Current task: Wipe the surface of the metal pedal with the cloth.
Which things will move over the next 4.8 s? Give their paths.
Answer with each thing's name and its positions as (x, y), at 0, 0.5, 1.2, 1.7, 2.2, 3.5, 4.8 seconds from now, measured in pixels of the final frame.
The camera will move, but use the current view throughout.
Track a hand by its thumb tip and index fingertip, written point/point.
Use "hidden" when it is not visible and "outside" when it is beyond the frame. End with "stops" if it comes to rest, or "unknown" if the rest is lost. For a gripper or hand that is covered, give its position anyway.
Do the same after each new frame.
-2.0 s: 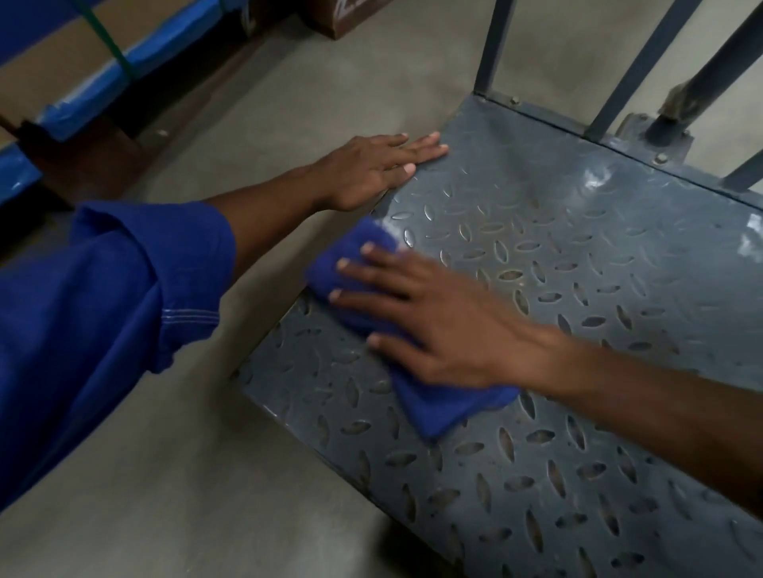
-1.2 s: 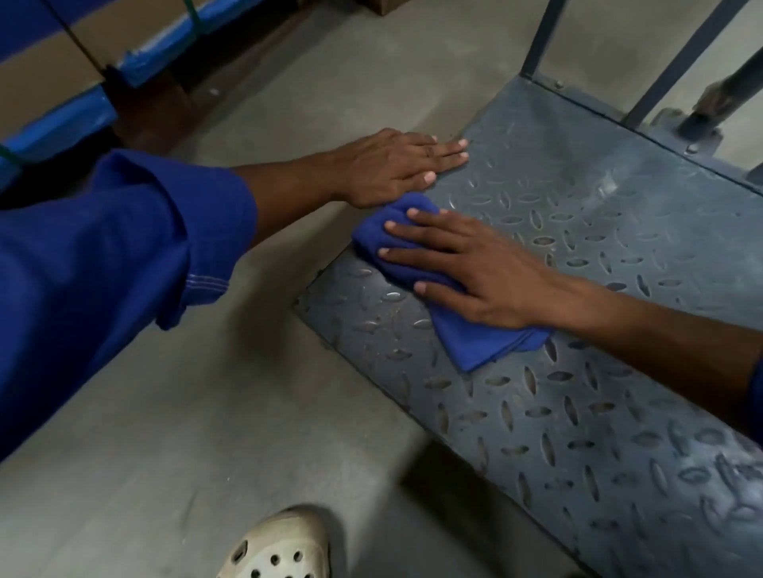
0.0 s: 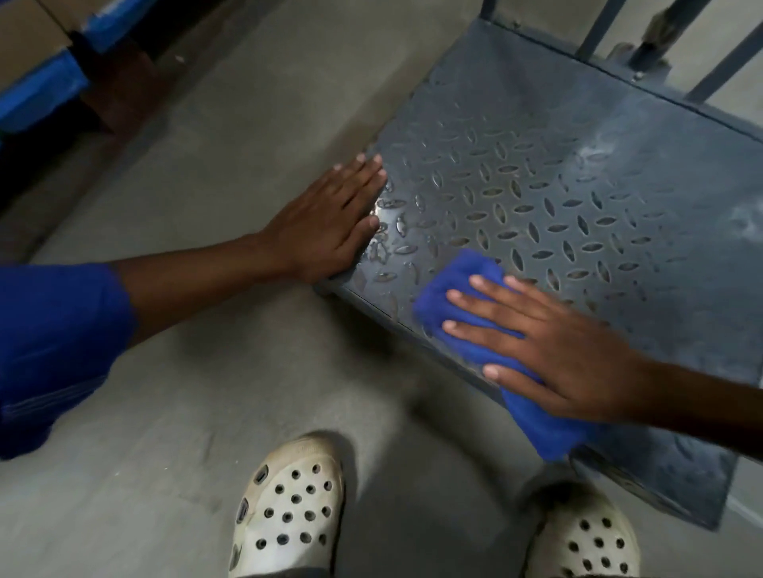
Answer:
blue folded cloth: (510, 353) (502, 365) (603, 417) (623, 392) (690, 338) (741, 226) (713, 301)
left hand: (376, 214)/(378, 168) (411, 272)/(406, 223) (447, 337)/(467, 266) (519, 329)/(519, 260) (591, 256)/(584, 201) (665, 223)/(661, 168) (671, 238)/(671, 188)
right hand: (484, 355)/(450, 306) (475, 364)/(471, 304) (559, 417)/(565, 344) (580, 382)/(593, 315) (661, 310)/(700, 266) (723, 211)/(729, 171) (692, 276)/(731, 237)

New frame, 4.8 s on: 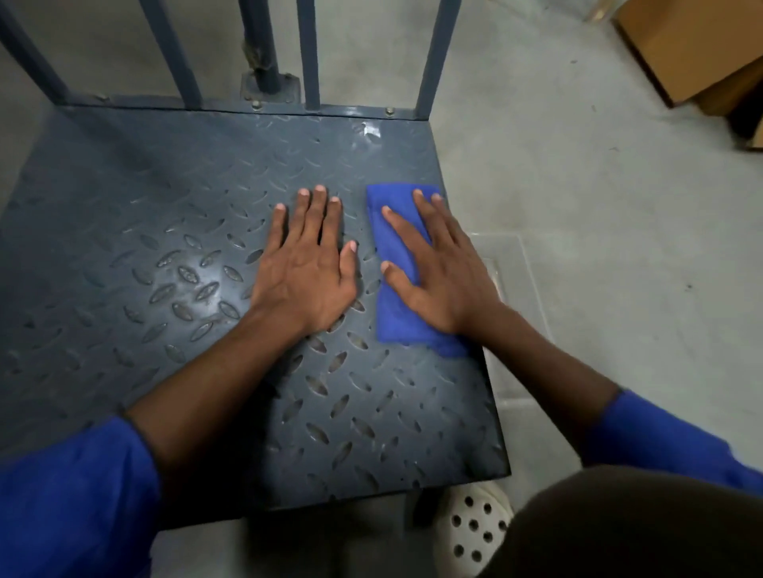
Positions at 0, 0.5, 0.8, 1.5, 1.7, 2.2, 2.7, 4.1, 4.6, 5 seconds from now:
blue folded cloth: (415, 268) (404, 298) (412, 343) (415, 269) (413, 282) (410, 297) (441, 215) (418, 232) (422, 204) (451, 418)
left hand: (349, 239)/(329, 191) (349, 257)/(328, 208) (351, 255)/(330, 207) (339, 254)/(330, 205) (340, 255)/(329, 206) (341, 257)/(330, 206) (342, 258)/(330, 204) (342, 261)/(329, 201) (338, 261)/(329, 202) (340, 253)/(330, 202)
right hand: (385, 259)/(395, 209) (376, 287)/(395, 233) (382, 327)/(400, 264) (382, 268)/(383, 218) (385, 273)/(396, 227) (390, 293)/(399, 244) (424, 190)/(444, 163) (393, 209)/(419, 186) (400, 177)/(427, 156) (431, 389)/(486, 368)

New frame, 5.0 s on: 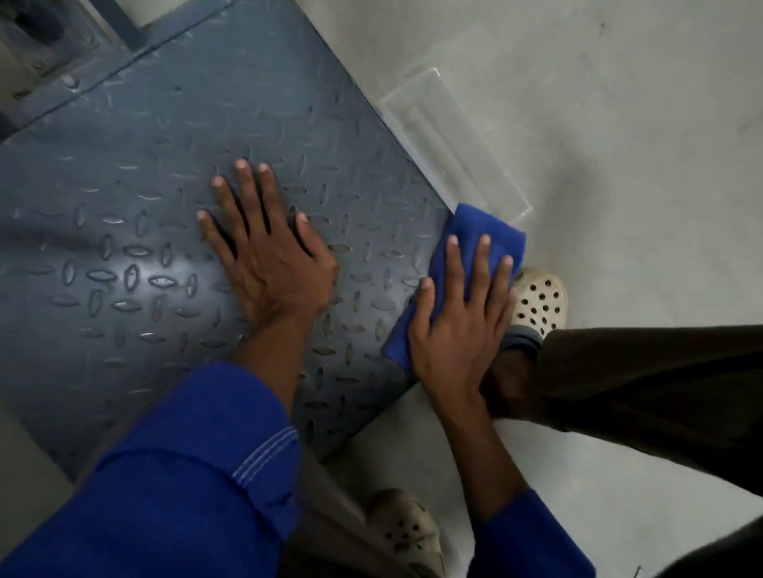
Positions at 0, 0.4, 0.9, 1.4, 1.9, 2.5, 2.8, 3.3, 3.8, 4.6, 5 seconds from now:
blue folded cloth: (458, 291) (396, 214) (422, 227) (248, 82) (359, 198) (293, 245) (407, 333) (362, 346) (260, 221) (216, 279) (272, 327)
left hand: (294, 211)/(249, 164) (294, 213)/(249, 164) (265, 220)/(229, 176) (180, 181)/(111, 130) (164, 196)/(107, 157) (194, 224)/(134, 186) (191, 223)/(132, 183) (194, 223)/(134, 183) (129, 218)/(84, 171) (111, 230)/(42, 180) (159, 365)/(110, 313)
right hand: (434, 278)/(466, 239) (365, 204)/(383, 155) (387, 214)/(421, 166) (199, 83)/(190, 28) (320, 187)/(336, 132) (252, 241)/(260, 186) (371, 322)/(409, 279) (321, 342)/(340, 286) (222, 230)/(201, 175) (172, 296)/(140, 248) (233, 341)/(206, 293)

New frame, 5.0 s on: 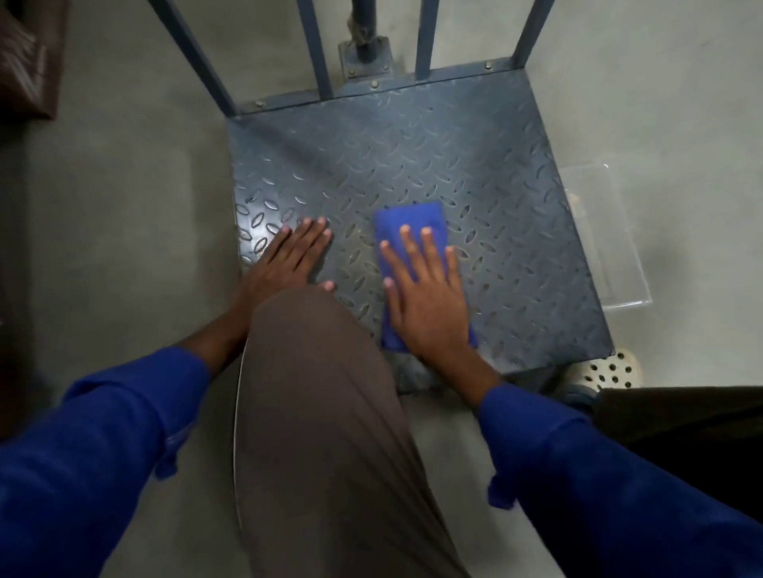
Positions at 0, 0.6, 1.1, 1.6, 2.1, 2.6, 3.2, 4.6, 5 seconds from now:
blue folded cloth: (420, 277) (450, 291) (440, 306) (411, 321) (420, 322) (379, 326) (367, 351) (291, 339) (290, 284)
left hand: (330, 269)/(322, 222) (327, 274)/(320, 223) (327, 278)/(316, 229) (317, 303)/(282, 263) (315, 300)/(281, 260) (298, 372)/(257, 353) (362, 448)/(298, 407) (363, 449)/(297, 397) (343, 404)/(303, 375)
right hand: (391, 272)/(392, 233) (420, 289)/(427, 250) (410, 299)/(421, 257) (380, 321)/(395, 279) (390, 326)/(393, 285) (355, 340)/(349, 294) (343, 373)/(321, 333) (293, 354)/(250, 347) (275, 298)/(242, 275)

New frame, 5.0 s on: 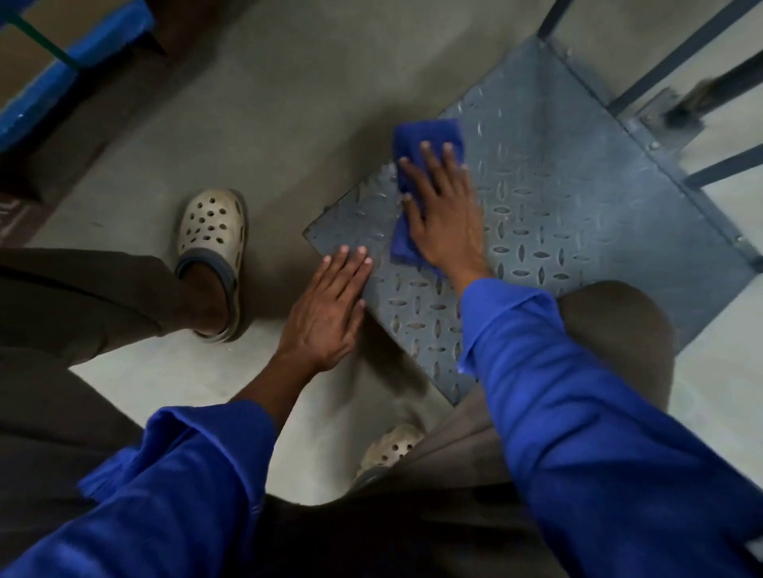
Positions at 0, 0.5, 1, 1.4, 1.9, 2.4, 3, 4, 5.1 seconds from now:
blue folded cloth: (429, 193) (471, 171) (497, 114) (480, 120) (513, 94) (480, 118) (409, 170) (376, 198) (473, 178)
left hand: (361, 297)/(363, 252) (407, 214)/(401, 168) (418, 215)/(420, 169) (418, 214)/(422, 167) (418, 216)/(423, 168) (401, 263)/(397, 213) (398, 268)/(393, 221) (390, 284)/(389, 253) (373, 227)/(403, 203)
right hand: (411, 188)/(413, 149) (450, 168)/(449, 133) (471, 118)/(472, 82) (449, 127)/(452, 84) (485, 85)/(488, 48) (453, 105)/(455, 79) (382, 166)/(368, 144) (353, 199)/(331, 178) (463, 155)/(477, 128)

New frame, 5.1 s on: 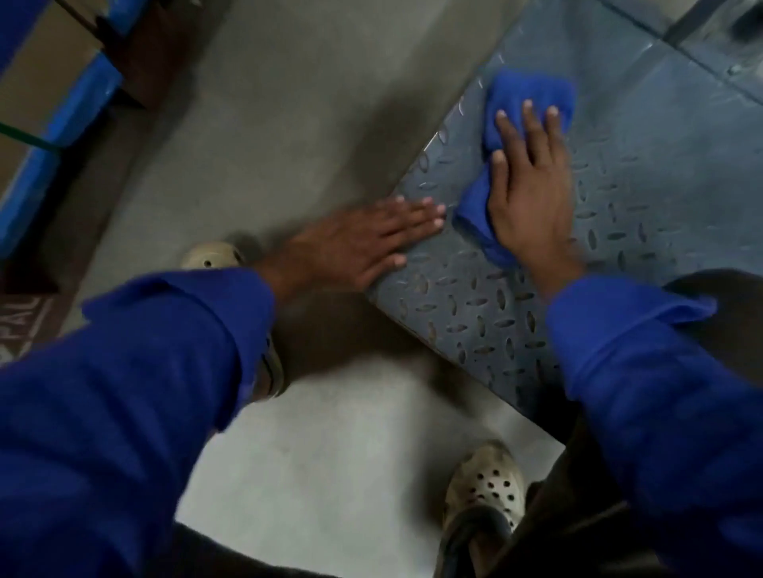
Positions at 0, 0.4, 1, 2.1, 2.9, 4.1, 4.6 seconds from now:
blue folded cloth: (515, 164) (447, 266) (450, 266) (391, 243) (464, 328) (642, 471) (628, 464)
left hand: (410, 248)/(438, 213) (413, 198)/(458, 164) (449, 156)/(498, 120) (437, 157)/(476, 139) (431, 270)/(497, 257) (534, 433)/(629, 405) (652, 369)/(717, 346)
right hand: (500, 142)/(509, 104) (419, 257)/(439, 213) (424, 261)/(446, 219) (365, 231)/(409, 210) (452, 318)/(486, 300) (677, 467)/(719, 479) (672, 470)/(692, 474)

